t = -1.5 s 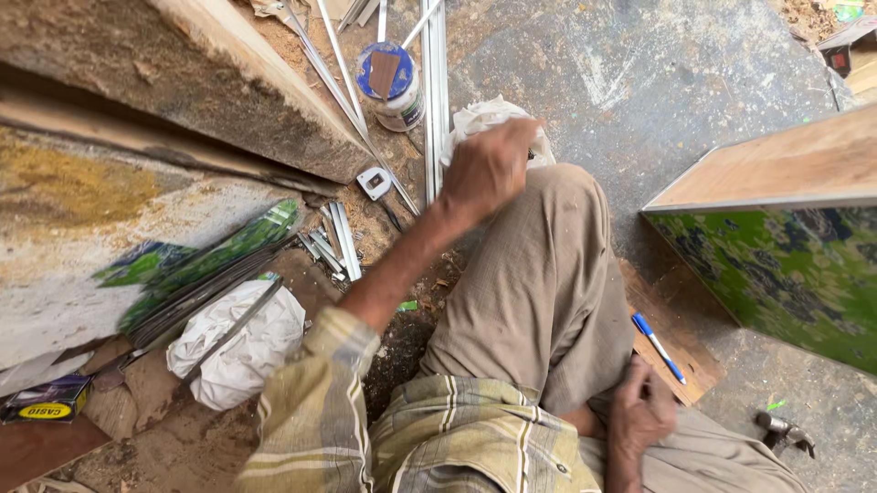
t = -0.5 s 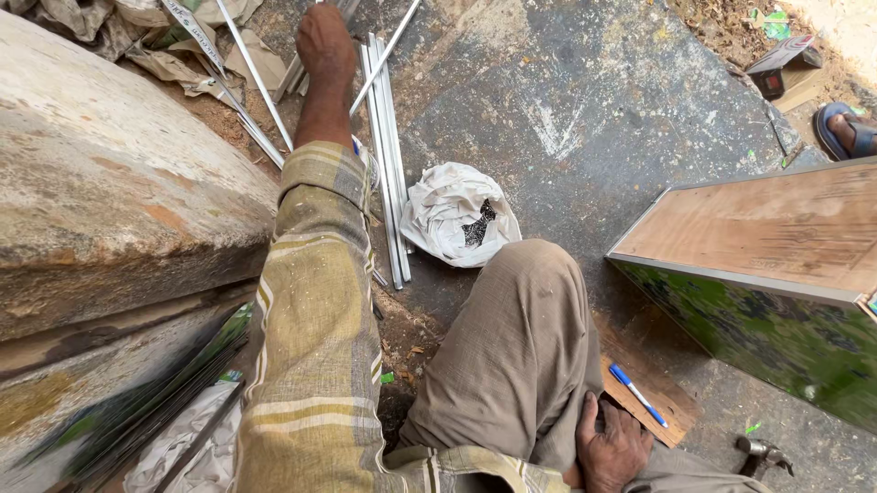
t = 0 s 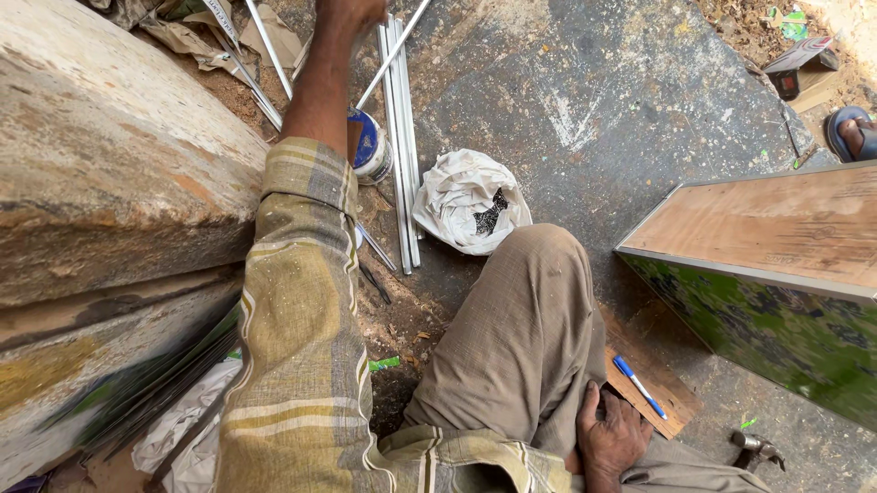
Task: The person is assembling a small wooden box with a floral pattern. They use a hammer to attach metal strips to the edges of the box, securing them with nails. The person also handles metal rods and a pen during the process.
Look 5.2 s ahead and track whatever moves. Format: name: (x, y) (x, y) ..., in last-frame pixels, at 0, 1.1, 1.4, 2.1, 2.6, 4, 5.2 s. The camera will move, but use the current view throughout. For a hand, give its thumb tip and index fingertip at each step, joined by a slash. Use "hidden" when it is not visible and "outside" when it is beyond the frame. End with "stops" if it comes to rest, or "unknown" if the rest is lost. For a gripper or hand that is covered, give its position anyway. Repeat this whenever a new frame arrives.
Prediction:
taped bundle of metal strips: hidden (609, 289) (604, 305) (600, 319) (579, 312) (617, 187) (608, 249)
pair of long metal strips: (362, 42) (362, 42) (362, 42) hidden hidden hidden (593, 100)
right hand: (595, 388)/(604, 396) (568, 409)/(566, 391) (576, 407)/(573, 388) (575, 412)/(574, 397) (559, 426)/(563, 414) (582, 389)/(595, 387) (581, 430)/(590, 432)

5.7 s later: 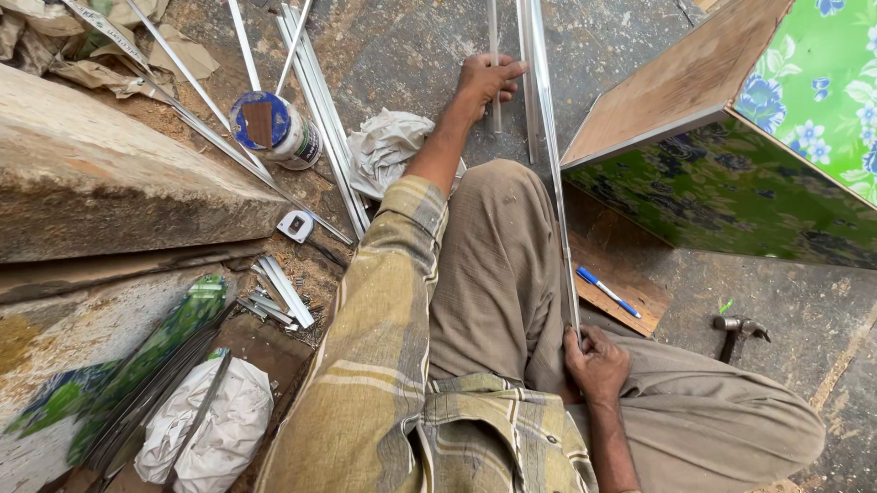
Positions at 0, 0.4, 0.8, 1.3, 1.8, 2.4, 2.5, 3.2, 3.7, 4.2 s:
taped bundle of metal strips: (555, 164) (555, 172) (563, 160) (569, 161) (564, 174) (559, 165) (553, 170) (548, 210) (552, 236) (557, 203)
pair of long metal strips: (493, 48) (477, 60) (484, 11) (456, 3) (430, 73) stops
long metal strip: (530, 82) (530, 82) (530, 82) (530, 82) (541, 76) (476, 26) (476, 110) stops
left hand: (518, 85)/(506, 81) (505, 51)/(503, 56) (484, 1)/(480, 34) (474, 3)/(468, 8) (533, 23)/(523, 25) (508, 90)/(488, 71) (513, 144)/(502, 140) (528, 198)/(522, 171) (546, 173)/(557, 160) (549, 186)/(558, 173)
right hand: (572, 330)/(579, 329) (570, 331)/(577, 332) (577, 338)/(584, 339) (579, 336)/(585, 338) (576, 330)/(582, 332) (576, 342)/(585, 343) (572, 340)/(583, 337) (560, 318)/(556, 303) (559, 277)/(562, 265) (555, 224)/(563, 201)

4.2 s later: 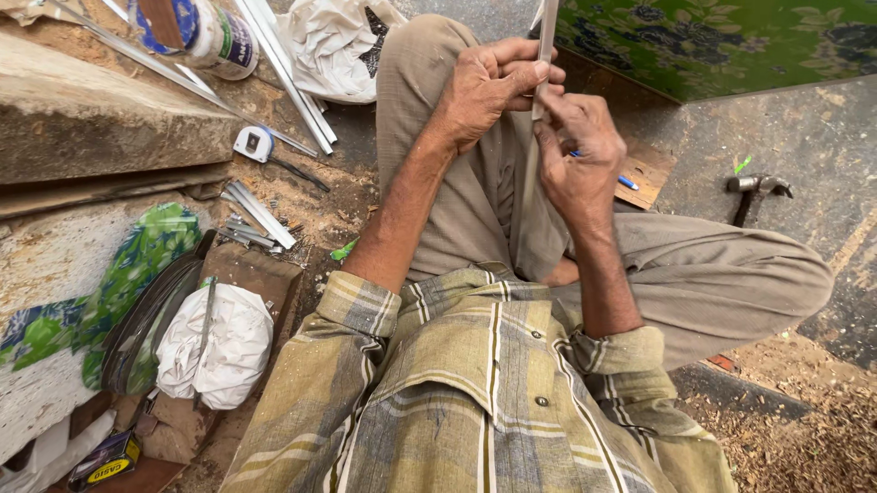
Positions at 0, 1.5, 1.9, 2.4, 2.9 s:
taped bundle of metal strips: (540, 103) (540, 70) (544, 73) (548, 85) (533, 85)
left hand: (529, 84)/(541, 67) (549, 46)/(560, 21) (551, 84)/(562, 68) (535, 73)/(545, 64) outside
right hand: (538, 129)/(543, 99) (512, 195)/(517, 175) (529, 208)/(529, 196) (524, 217)/(524, 205) (521, 217)/(523, 208)

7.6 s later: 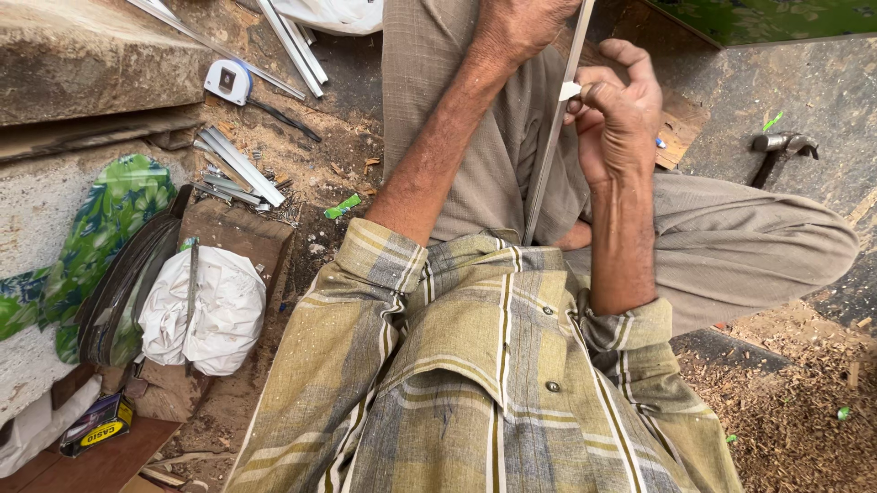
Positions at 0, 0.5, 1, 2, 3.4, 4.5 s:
taped bundle of metal strips: (566, 89) (577, 87) (570, 88) (568, 67) (565, 69) (580, 36)
right hand: (584, 87)/(608, 45) (601, 79)/(627, 43) (615, 83)/(626, 48) (575, 98)/(582, 88) (554, 169)/(557, 157) (566, 158)/(584, 146)

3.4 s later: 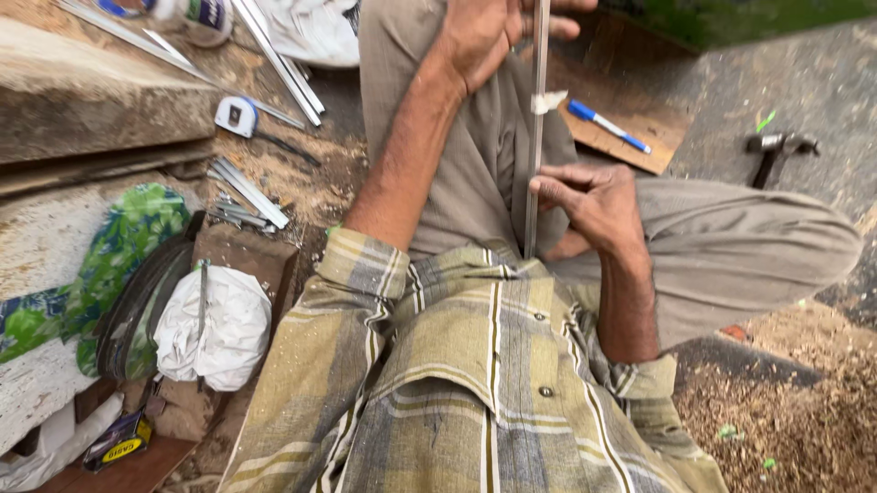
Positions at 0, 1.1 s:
taped bundle of metal strips: (540, 89) (550, 58)
right hand: (538, 183)/(542, 172) (549, 172)/(565, 160)

